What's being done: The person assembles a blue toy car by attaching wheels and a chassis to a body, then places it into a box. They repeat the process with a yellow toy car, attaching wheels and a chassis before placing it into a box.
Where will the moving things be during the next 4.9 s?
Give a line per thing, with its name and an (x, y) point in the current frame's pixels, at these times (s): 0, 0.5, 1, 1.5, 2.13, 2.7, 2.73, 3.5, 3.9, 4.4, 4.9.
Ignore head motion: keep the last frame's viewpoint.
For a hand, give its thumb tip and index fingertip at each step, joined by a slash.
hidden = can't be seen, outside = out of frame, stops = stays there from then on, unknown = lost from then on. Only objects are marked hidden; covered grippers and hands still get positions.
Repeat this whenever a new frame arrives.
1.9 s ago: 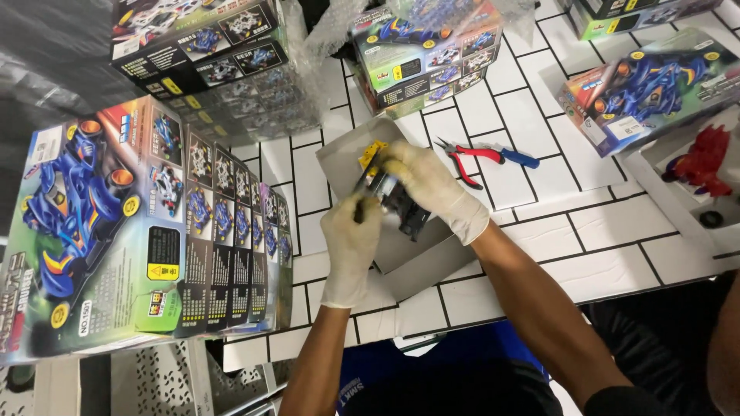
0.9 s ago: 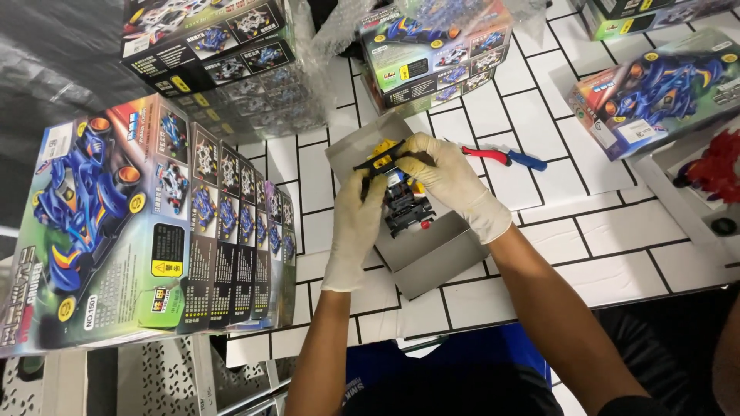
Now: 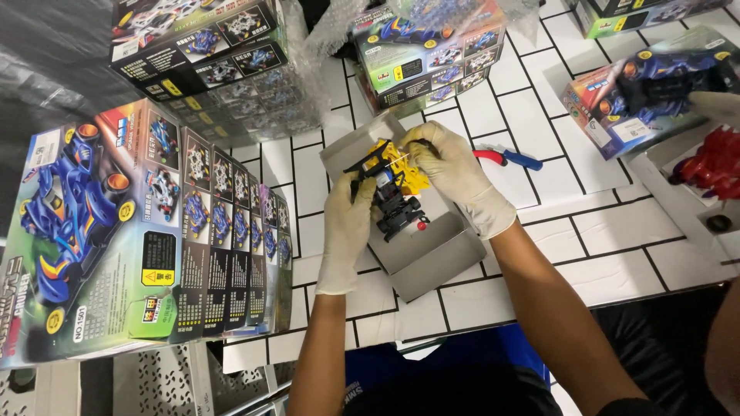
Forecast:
black toy car chassis: (391, 199) (392, 195) (385, 169) (383, 164) (392, 195) (402, 213) stops
small black wheel: (354, 188) (361, 181) (347, 172) (341, 175) (340, 196) (348, 192) (348, 192) (358, 186) (362, 187) (373, 172) (382, 181)
black wheel with axle: (424, 147) (437, 145) (421, 164) (423, 161) hidden hidden hidden hidden hidden hidden hidden
left hand: (371, 177)/(373, 179) (376, 172)/(375, 170) (364, 163)/(361, 155) (347, 176)/(347, 155) (359, 179)/(358, 176) (370, 172)/(371, 172) (370, 171)/(372, 172) (377, 167)/(374, 172) (380, 169)/(379, 172) (387, 156)/(381, 147) (395, 169)/(392, 156)
right hand: (408, 149)/(404, 147) (417, 148)/(412, 143) (397, 174)/(406, 170) (398, 166)/(412, 164) (400, 184)/(411, 178) (383, 185)/(385, 165) (381, 184)/(383, 166) (383, 177)/(382, 166) (387, 175)/(386, 167) (409, 158)/(404, 146) (422, 145)/(416, 132)

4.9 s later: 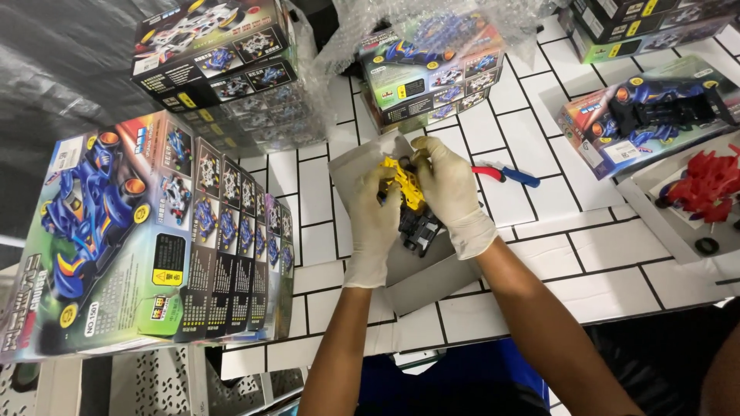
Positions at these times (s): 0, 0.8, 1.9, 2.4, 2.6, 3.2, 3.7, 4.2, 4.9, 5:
yellow toy car body: (405, 184) (389, 184) (371, 186) stops
small black wheel: (382, 194) hidden (341, 265) (357, 263) (350, 253) (351, 226) (354, 224) hidden hidden hidden
left hand: (394, 183)/(392, 170) (394, 192)/(378, 178) (352, 256)/(344, 277) (365, 263)/(359, 246) (361, 254)/(350, 238) (369, 211)/(365, 211) (373, 207)/(370, 213) (388, 206)/(377, 203) (358, 199)/(358, 191) (365, 204)/(363, 196)
right hand: (421, 161)/(415, 148) (389, 184)/(393, 180) (393, 197)/(397, 203) (369, 165)/(354, 151) (369, 179)/(369, 176) (379, 216)/(379, 217) (385, 211)/(389, 216) (388, 205)/(391, 204) (397, 190)/(390, 181) (404, 189)/(398, 185)

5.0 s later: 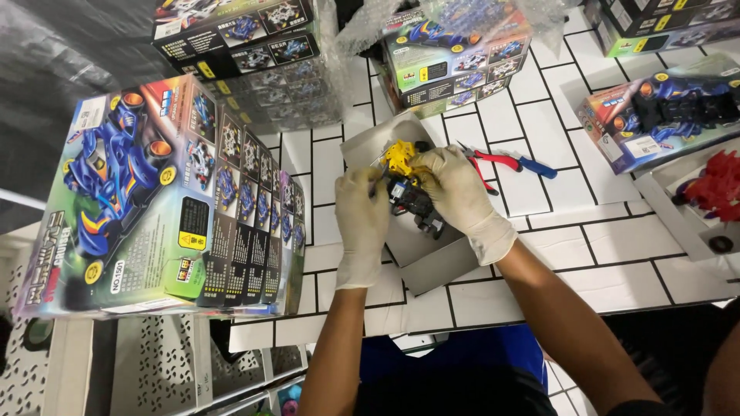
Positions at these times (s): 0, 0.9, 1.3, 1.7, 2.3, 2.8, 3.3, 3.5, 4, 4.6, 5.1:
black toy car chassis: (412, 201) (411, 203) (410, 205) (406, 207) (411, 194) (403, 194) (399, 193) (404, 187) (402, 215) stops
left hand: (381, 184)/(380, 177) (379, 200)/(372, 187) (380, 187)/(374, 193) (374, 177)/(375, 180) (392, 183)/(388, 169) (385, 187)/(382, 174) (371, 182)/(368, 168) (376, 171)/(369, 155) (413, 188)/(402, 179) (399, 222)/(385, 215) (403, 246)/(387, 239)
right hand: (422, 172)/(417, 168) (419, 193)/(420, 181) (417, 195)/(418, 185) (387, 205)/(408, 182) (393, 191)/(403, 169) (402, 185)/(395, 169) (418, 180)/(402, 173) (411, 169)/(410, 157) (390, 188)/(401, 174) (384, 206)/(386, 201) (388, 228)/(409, 234)

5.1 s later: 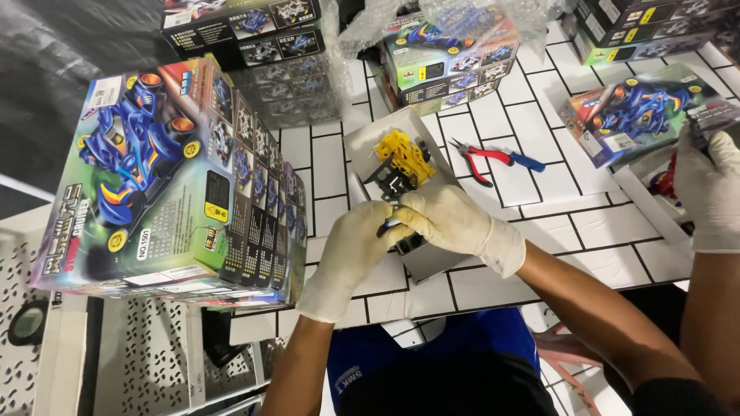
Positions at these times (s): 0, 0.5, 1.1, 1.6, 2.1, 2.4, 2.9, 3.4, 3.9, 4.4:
black toy car chassis: (399, 196) (399, 196) (399, 196) (399, 196) (413, 197) (412, 199) (414, 198) (420, 210) (426, 218) (416, 223)
left hand: (409, 229)/(393, 223) (418, 252)/(406, 255) (362, 279)/(348, 304) (379, 176)/(371, 178) (382, 169)/(371, 162) (387, 181)/(377, 181) (378, 172)/(379, 176) (391, 181)/(393, 183) (416, 194)/(415, 181) (406, 219)/(407, 197)
right hand: (396, 212)/(414, 219) (406, 236)/(425, 239) (505, 166)/(503, 154) (434, 163)/(426, 161) (422, 216)/(431, 195) (423, 222)/(432, 200) (403, 202)/(411, 179) (404, 208)/(403, 184) (412, 213)/(422, 195) (417, 206)/(424, 204)

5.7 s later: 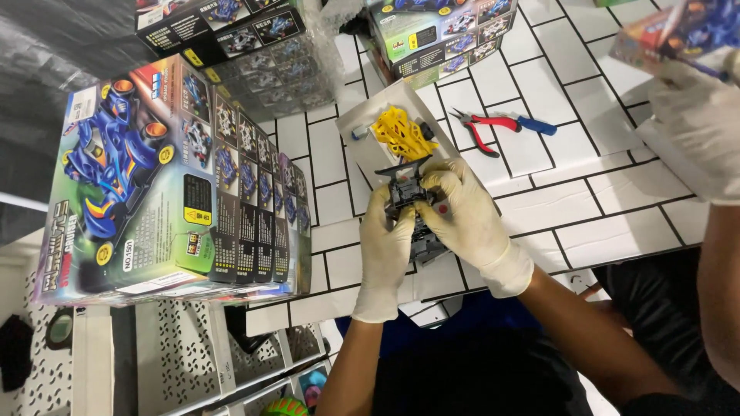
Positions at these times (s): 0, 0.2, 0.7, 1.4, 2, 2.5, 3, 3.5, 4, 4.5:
black toy car chassis: (410, 208) (410, 210) (415, 210) (405, 207) (408, 205) (404, 212) (407, 212) (409, 212) (396, 210) (397, 190)
left hand: (413, 207)/(411, 183) (412, 208)/(409, 187) (414, 212)/(408, 195) (400, 203)/(394, 187) (408, 206)/(398, 182) (404, 217)/(393, 201) (403, 217)/(399, 194) (408, 216)/(401, 184) (398, 206)/(388, 182) (405, 202)/(386, 173)
right hand: (416, 202)/(426, 185) (423, 204)/(424, 194) (430, 201)/(433, 203) (423, 207)/(427, 204) (421, 198)/(425, 200) (422, 208)/(429, 207) (419, 207)/(423, 209) (427, 210)/(429, 208) (436, 193)/(437, 184) (423, 200)/(426, 181)

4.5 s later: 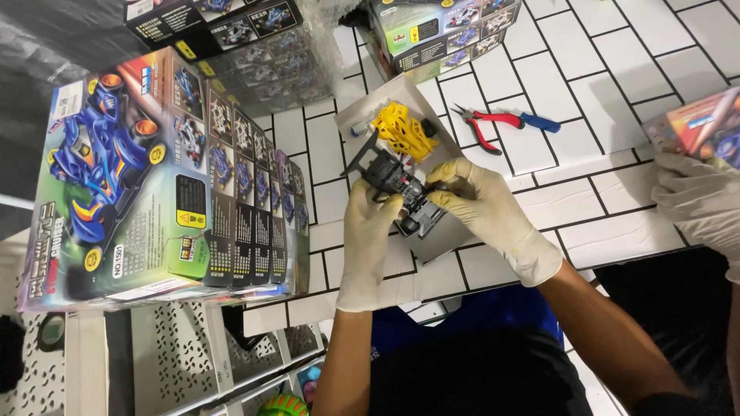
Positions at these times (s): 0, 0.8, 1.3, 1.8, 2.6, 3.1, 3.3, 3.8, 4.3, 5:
black toy car chassis: (399, 188) (416, 184) (418, 180) (390, 180) (392, 187) (391, 180) (394, 169) (404, 163) (402, 169) (404, 174)
left hand: (407, 201)/(387, 171) (418, 214)/(414, 182) (418, 204)/(419, 177) (389, 203)/(391, 182) (428, 217)/(426, 203) (416, 204)/(418, 201) (419, 204)/(423, 198) (392, 218)/(400, 204) (411, 211)/(410, 187) (423, 214)/(409, 203)
right hand: (425, 199)/(429, 179) (419, 204)/(424, 206) (428, 191)/(435, 194) (441, 171)/(444, 159) (430, 182)/(427, 186) (438, 174)/(427, 168) (420, 178)/(423, 179) (418, 168)/(440, 160) (420, 207)/(425, 206) (428, 202)/(431, 209)

